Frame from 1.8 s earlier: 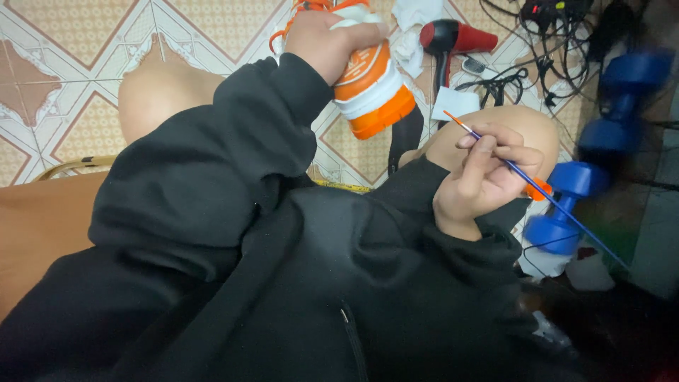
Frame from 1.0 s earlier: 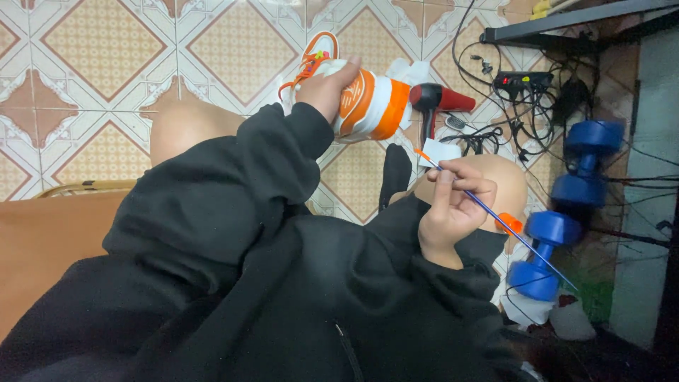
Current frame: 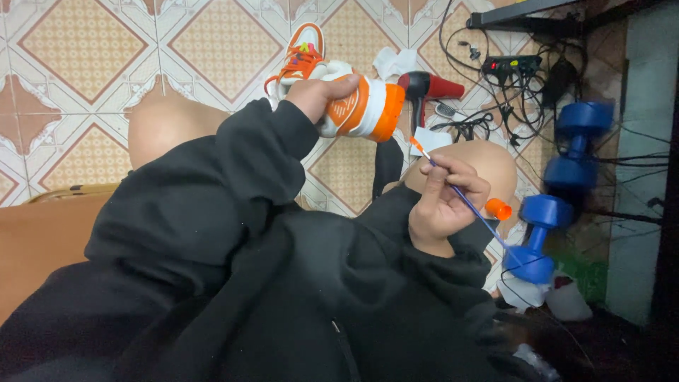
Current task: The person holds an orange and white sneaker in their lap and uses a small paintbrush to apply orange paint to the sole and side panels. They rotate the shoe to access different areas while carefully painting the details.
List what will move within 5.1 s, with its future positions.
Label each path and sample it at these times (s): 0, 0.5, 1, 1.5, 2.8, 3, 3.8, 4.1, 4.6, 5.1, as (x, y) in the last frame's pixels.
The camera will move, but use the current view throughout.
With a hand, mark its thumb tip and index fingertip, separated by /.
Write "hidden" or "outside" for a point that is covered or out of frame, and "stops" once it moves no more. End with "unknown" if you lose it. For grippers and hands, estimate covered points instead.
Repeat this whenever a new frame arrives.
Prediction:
orange and white sneaker: (358, 103) (358, 99) (359, 96) (361, 98) (347, 127) (338, 130) (359, 112) (374, 86) (391, 80) (389, 85)
blue-handled paintbrush: (472, 207) (452, 186) (447, 191) (446, 187) (611, 315) (603, 316) (594, 307) (590, 313) (503, 191) (481, 194)
left hand: (356, 75)/(346, 83) (355, 77)/(342, 96) (353, 77)/(341, 95) (356, 79)/(333, 98) (353, 115)/(329, 109) (337, 126)/(321, 116) (379, 84)/(343, 97) (364, 88)/(337, 102) (373, 97)/(361, 106) (376, 98)/(366, 106)
right hand: (438, 165)/(449, 176) (415, 129)/(423, 144) (409, 129)/(416, 144) (412, 129)/(420, 143) (573, 259)/(583, 267) (555, 245)/(565, 250) (546, 232)/(548, 234) (561, 253)/(561, 253) (451, 160)/(466, 179) (431, 159)/(447, 177)

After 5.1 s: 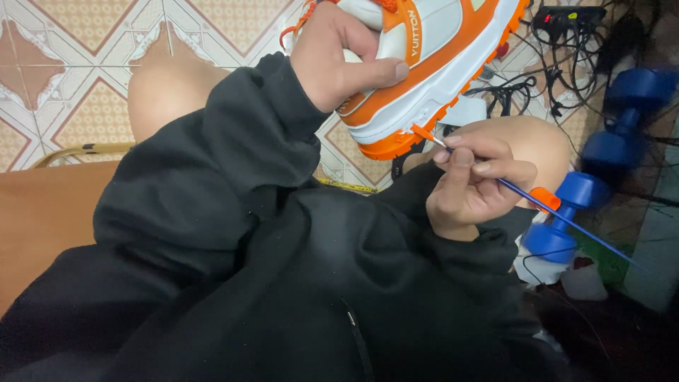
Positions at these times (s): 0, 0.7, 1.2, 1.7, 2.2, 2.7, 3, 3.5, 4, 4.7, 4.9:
blue-handled paintbrush: (525, 195) (523, 219) (521, 222) (515, 226) (507, 230) (507, 230) (514, 225) (517, 224) (518, 222) (531, 220) (531, 223)
left hand: (406, 67)/(394, 75) (404, 67)/(390, 76) (408, 69)/(378, 88) (407, 71)/(384, 88) (407, 71)/(380, 88) (408, 70)/(378, 89) (407, 71)/(386, 83) (408, 71)/(382, 87) (409, 70)/(376, 90) stops
right hand: (468, 147)/(485, 170) (457, 153)/(475, 178) (458, 154)/(475, 180) (451, 155)/(470, 179) (446, 158)/(465, 180) (448, 159)/(466, 181) (455, 155)/(474, 178) (455, 153)/(474, 176) (455, 155)/(472, 178) (458, 158)/(478, 178) (454, 157)/(472, 176)

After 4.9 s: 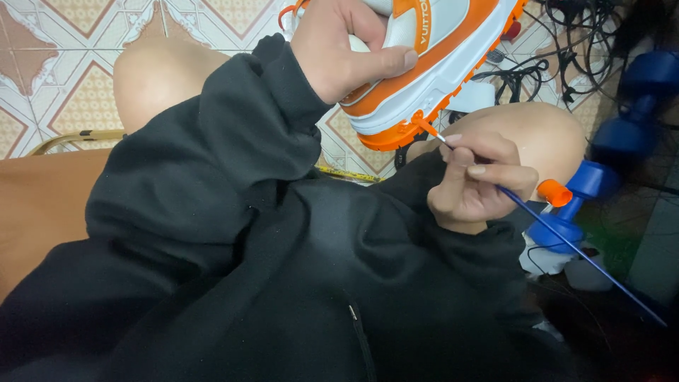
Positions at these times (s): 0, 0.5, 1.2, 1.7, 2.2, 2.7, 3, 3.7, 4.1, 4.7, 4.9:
blue-handled paintbrush: (543, 221) (544, 224) (550, 215) (552, 212) (550, 215) (550, 211) (549, 215) (555, 215) (560, 213) (544, 217) (548, 211)
left hand: (413, 54)/(380, 73) (413, 56)/(376, 76) (416, 68)/(381, 77) stops
right hand: (463, 149)/(481, 170) (459, 147)/(478, 169) (464, 142)/(481, 165) (470, 132)/(484, 156) (471, 132)/(486, 154) (473, 129)/(489, 151) (472, 130)/(487, 152) (480, 130)/(492, 153) (493, 134)/(501, 161) (462, 134)/(478, 156) (467, 129)/(482, 152)

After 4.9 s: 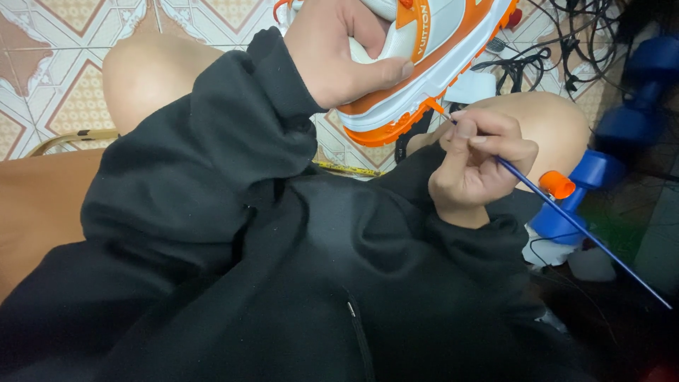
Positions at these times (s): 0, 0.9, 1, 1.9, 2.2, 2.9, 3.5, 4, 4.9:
orange and white sneaker: (424, 41) (424, 39) (424, 39) (426, 39) (425, 38) (423, 39) (421, 37) (388, 43) (390, 64)
blue-handled paintbrush: (550, 203) (544, 206) (545, 207) (534, 218) (536, 219) (536, 217) (547, 218) (621, 268) (626, 307)
left hand: (412, 62)/(382, 71) (411, 60)/(383, 65) (413, 61)/(381, 68) (413, 57)/(379, 72) (414, 59)/(373, 69) (413, 57)/(372, 72) (413, 52)/(373, 71) (393, 28)/(351, 58) (415, 35)/(377, 37)
right hand: (466, 121)/(481, 144) (473, 125)/(491, 154) (467, 125)/(486, 152) (459, 133)/(476, 158) (461, 135)/(476, 159) (460, 133)/(477, 159) (462, 135)/(479, 159) (586, 196)/(597, 213) (590, 216)/(617, 216)

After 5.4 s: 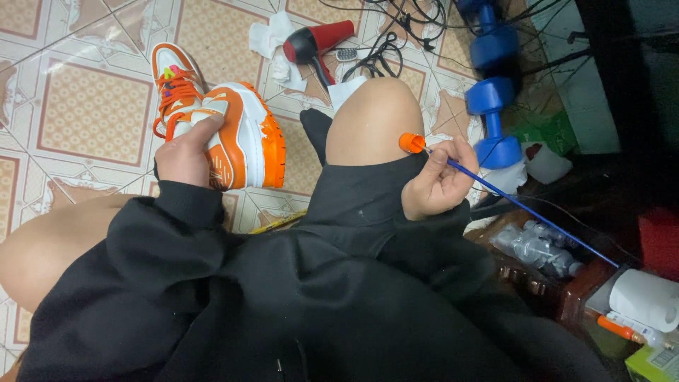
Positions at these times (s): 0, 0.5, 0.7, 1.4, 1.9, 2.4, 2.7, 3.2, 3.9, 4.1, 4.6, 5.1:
orange and white sneaker: (236, 135) (234, 120) (224, 101) (221, 109) (228, 110) (230, 110) (230, 109) (229, 110) (233, 109) (233, 110) (233, 113) (232, 117)
blue-handled paintbrush: (517, 203) (500, 217) (439, 179) (372, 160) (371, 165) (370, 179) (369, 175) (368, 171) (365, 179) stops
left hand: (229, 108)/(213, 119) (233, 119)/(207, 148) (227, 120)/(216, 154) (230, 124)/(209, 158) (232, 124)/(222, 143) (235, 120)/(215, 149) (234, 120)/(212, 149) (238, 121)/(206, 153) (239, 119)/(209, 149) (238, 120)/(213, 149) (240, 123)/(216, 153) (245, 129)/(195, 159)
right hand: (448, 150)/(462, 140) (454, 173)/(466, 171) (374, 153)/(390, 166) (297, 155)/(321, 164) (296, 157)/(320, 168) (289, 162)/(313, 173) (289, 161)/(314, 172) (287, 162)/(314, 169) (286, 166)/(311, 175) (284, 163)/(308, 173) (281, 167)/(307, 176) (281, 162)/(303, 171)

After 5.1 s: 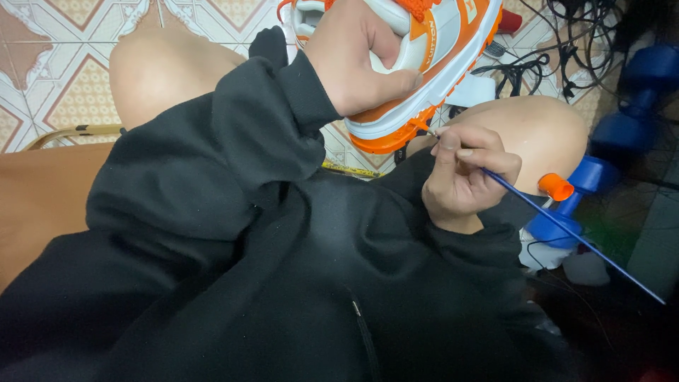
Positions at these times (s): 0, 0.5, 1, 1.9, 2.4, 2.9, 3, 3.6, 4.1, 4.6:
blue-handled paintbrush: (538, 209) (548, 199) (528, 219) (534, 206) (546, 191) (528, 216) (527, 216) (529, 216) (550, 207) (552, 199)
left hand: (420, 72)/(360, 72) (422, 71)/(370, 74) (419, 74)/(361, 69) (416, 78)/(366, 73) (422, 71)/(369, 73) (420, 72)/(370, 73) (421, 72)/(366, 73) (422, 71)/(366, 73) (421, 67)/(379, 77) (423, 72)/(378, 80)
right hand: (450, 132)/(470, 156) (463, 130)/(481, 156) (434, 141)/(454, 160) (432, 138)/(454, 154) (464, 128)/(482, 152) (448, 137)/(466, 158) (446, 138)/(465, 158) (449, 136)/(468, 160) (471, 130)/(485, 160) (478, 132)/(494, 159)

